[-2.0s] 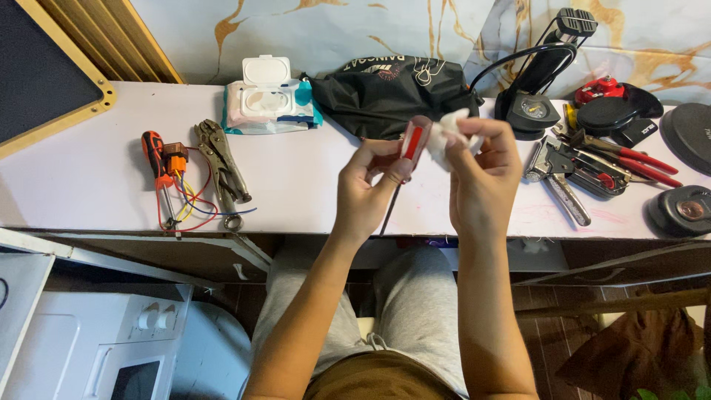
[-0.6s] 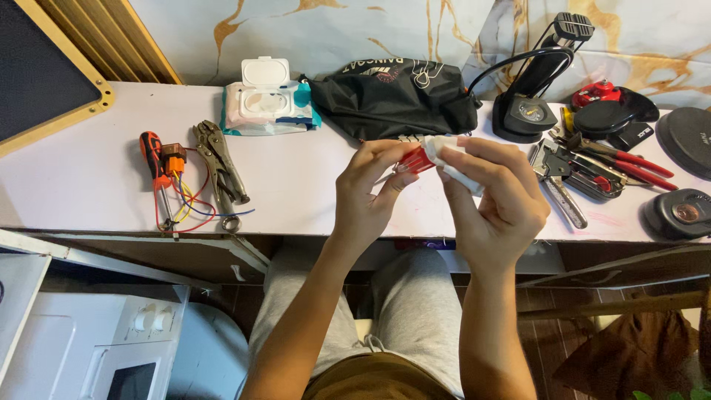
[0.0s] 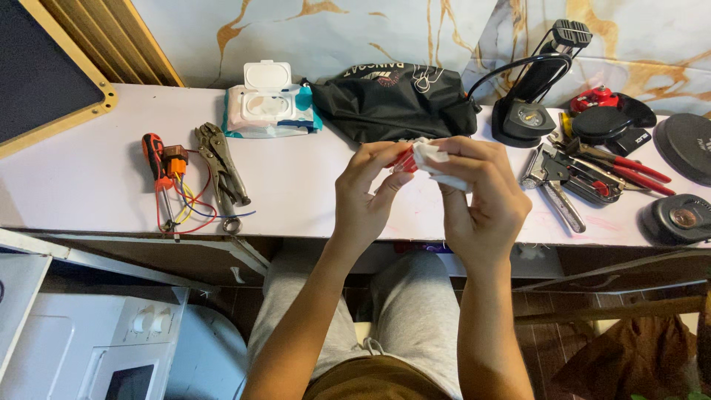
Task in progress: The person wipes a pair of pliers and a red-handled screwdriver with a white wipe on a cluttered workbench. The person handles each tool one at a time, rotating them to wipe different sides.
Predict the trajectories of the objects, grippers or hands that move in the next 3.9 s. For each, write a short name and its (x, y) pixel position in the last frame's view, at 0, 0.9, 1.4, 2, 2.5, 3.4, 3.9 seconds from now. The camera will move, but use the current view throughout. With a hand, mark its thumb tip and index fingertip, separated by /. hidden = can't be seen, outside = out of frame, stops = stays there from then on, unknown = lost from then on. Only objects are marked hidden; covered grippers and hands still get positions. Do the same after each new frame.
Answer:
red-handled screwdriver: (403, 163) (399, 164) (409, 167) (411, 166) (396, 173) (388, 175) (390, 175)
white wipe: (435, 161) (432, 162) (439, 158) (443, 152) (421, 160) (413, 168) (411, 170)
left hand: (414, 172)/(409, 143) (411, 173)/(405, 143) (416, 177)/(412, 149) (416, 176)/(411, 154) (394, 161)/(401, 147) (379, 154)/(394, 145) (377, 151)/(396, 146)
right hand: (433, 169)/(440, 158) (439, 173)/(435, 161) (440, 166)/(436, 151) (430, 158)/(440, 140) (411, 171)/(418, 153) (403, 178)/(405, 158) (405, 180)/(403, 155)

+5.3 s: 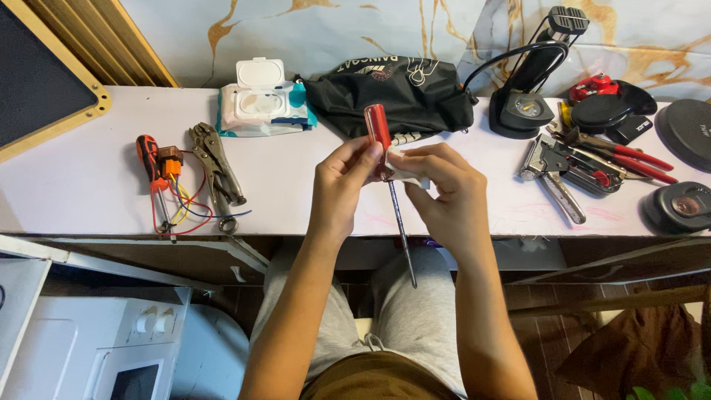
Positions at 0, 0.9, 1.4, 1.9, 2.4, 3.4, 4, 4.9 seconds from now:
left hand: (374, 147)/(382, 139) (380, 148)/(391, 140) (379, 146)/(393, 140) (390, 155)/(387, 148) (384, 154)/(391, 143) (386, 156)/(389, 145) (389, 156)/(393, 141) (379, 148)/(393, 149)
right hand: (405, 185)/(397, 155) (403, 172)/(406, 153) (404, 171)/(409, 157) (407, 171)/(413, 161) (403, 170)/(411, 161) (399, 170)/(407, 162) (398, 175)/(409, 168) (397, 177)/(409, 165)

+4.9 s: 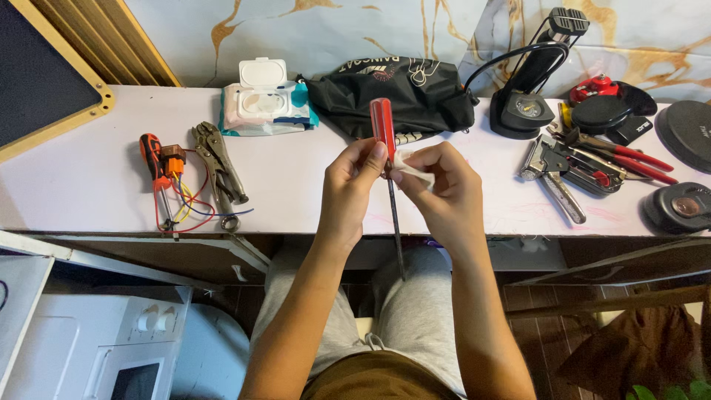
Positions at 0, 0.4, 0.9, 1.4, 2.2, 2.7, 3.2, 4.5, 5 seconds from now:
white wipe: (412, 170) (416, 173) (422, 174) (424, 174) (421, 178) (421, 173) (424, 173) (429, 173) (422, 174)
right hand: (397, 175)/(408, 164) (400, 178)/(410, 168) (404, 169)/(415, 171) (399, 167)/(412, 168) (397, 172)/(409, 170) (399, 169)/(409, 168) (406, 166)/(416, 165) (408, 162)/(419, 165) (402, 175)/(410, 164)

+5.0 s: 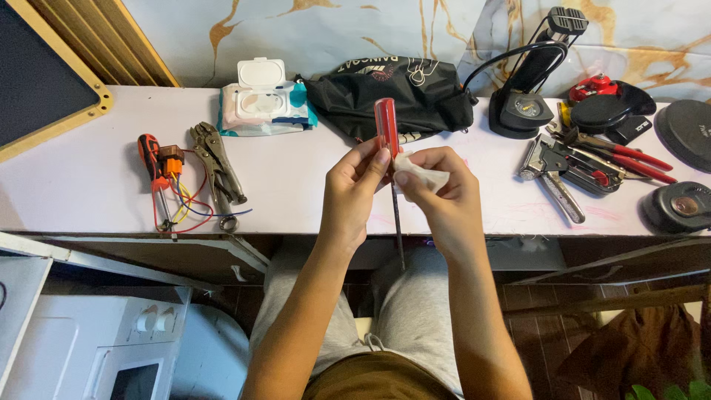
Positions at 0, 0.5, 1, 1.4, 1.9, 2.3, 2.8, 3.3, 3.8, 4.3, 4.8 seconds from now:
right hand: (402, 175)/(410, 165) (400, 173)/(409, 164) (410, 160)/(418, 160) (401, 172)/(408, 165) (405, 165)/(412, 162) (402, 170)/(408, 167) (396, 177)/(404, 171) (397, 173)/(404, 169) (404, 168)/(411, 169) stops

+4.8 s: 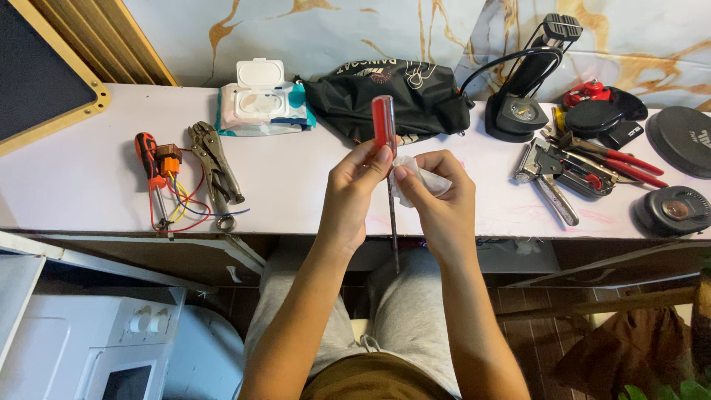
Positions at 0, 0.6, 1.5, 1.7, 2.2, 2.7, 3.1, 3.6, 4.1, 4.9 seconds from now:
red-handled screwdriver: (389, 163) (394, 162) (396, 157) (396, 159) (398, 162) (399, 166) (402, 170) (401, 170) (398, 174) (395, 174)
left hand: (386, 150)/(397, 140) (388, 147)/(405, 140) (389, 141)/(408, 137) (391, 145)/(407, 139) (392, 151)/(405, 144) (392, 152)/(406, 144) (396, 156)/(408, 148) (392, 156)/(408, 148) (390, 157)/(405, 147) (386, 157)/(403, 155)
right hand: (401, 169)/(408, 170) (402, 174)/(413, 171) (403, 175)/(411, 165) (409, 174)/(415, 165) (406, 173)/(414, 167) (412, 174)/(421, 170) (416, 174)/(424, 171) (414, 178)/(422, 175) (410, 175)/(418, 173) (406, 176)/(414, 173)

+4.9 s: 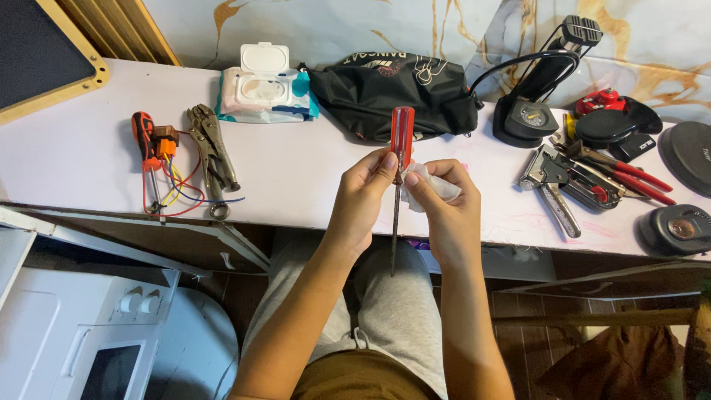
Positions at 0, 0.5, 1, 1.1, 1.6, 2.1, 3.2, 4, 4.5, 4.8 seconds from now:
white wipe: (429, 187) (431, 187) (420, 189) (421, 188) (416, 188) (418, 186) (420, 188) (415, 187) (420, 193) (417, 195)
left hand: (393, 155)/(411, 154) (395, 157)/(413, 155) (385, 149)/(405, 149) (386, 150)/(406, 148) (380, 148)/(402, 146) (385, 148)/(407, 149) (382, 144)/(399, 144) (374, 147)/(400, 147) (381, 149)/(409, 151) (377, 148)/(405, 150)
right hand: (412, 176)/(420, 173) (416, 173)/(421, 174) (404, 178)/(411, 178) (407, 177)/(413, 177) (397, 180)/(408, 177) (403, 173)/(409, 173) (403, 174)/(407, 175) (403, 178)/(409, 178) (410, 173)/(413, 177) (408, 176)/(411, 178)

